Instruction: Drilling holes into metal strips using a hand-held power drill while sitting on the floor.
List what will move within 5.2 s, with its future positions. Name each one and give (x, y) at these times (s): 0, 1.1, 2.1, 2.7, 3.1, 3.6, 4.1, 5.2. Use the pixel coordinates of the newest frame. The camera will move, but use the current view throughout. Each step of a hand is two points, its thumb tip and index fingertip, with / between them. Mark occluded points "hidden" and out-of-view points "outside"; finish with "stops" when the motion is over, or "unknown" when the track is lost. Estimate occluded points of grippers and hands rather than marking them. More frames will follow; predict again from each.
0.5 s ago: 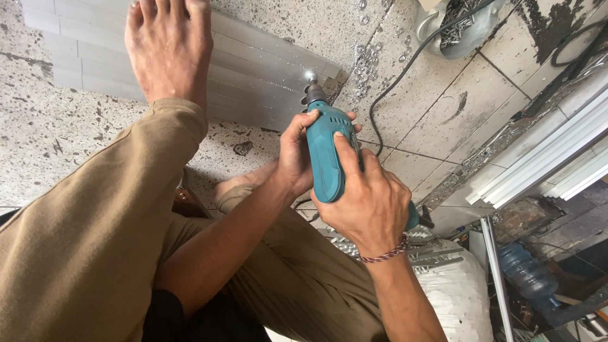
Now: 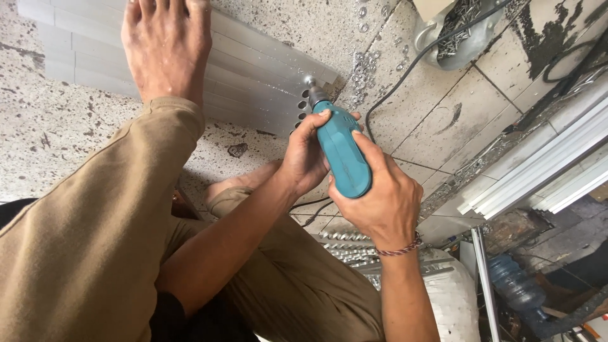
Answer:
teal power drill: (340, 147) (355, 158) (354, 159) (354, 140) (346, 123) (348, 121) (344, 126) (334, 145)
left hand: (324, 115)/(344, 111) (352, 122)/(345, 112) (351, 101)/(349, 113) (341, 94)/(358, 104) (321, 92)/(348, 99) (328, 100)/(349, 102) (328, 105)/(348, 109) (334, 103)/(348, 109)
right hand: (338, 178)/(359, 132) (347, 189)/(377, 150) (337, 189)/(372, 152) (339, 171)/(371, 126) (334, 148)/(361, 103) (336, 150)/(360, 105) (331, 161)/(358, 116) (327, 179)/(350, 133)

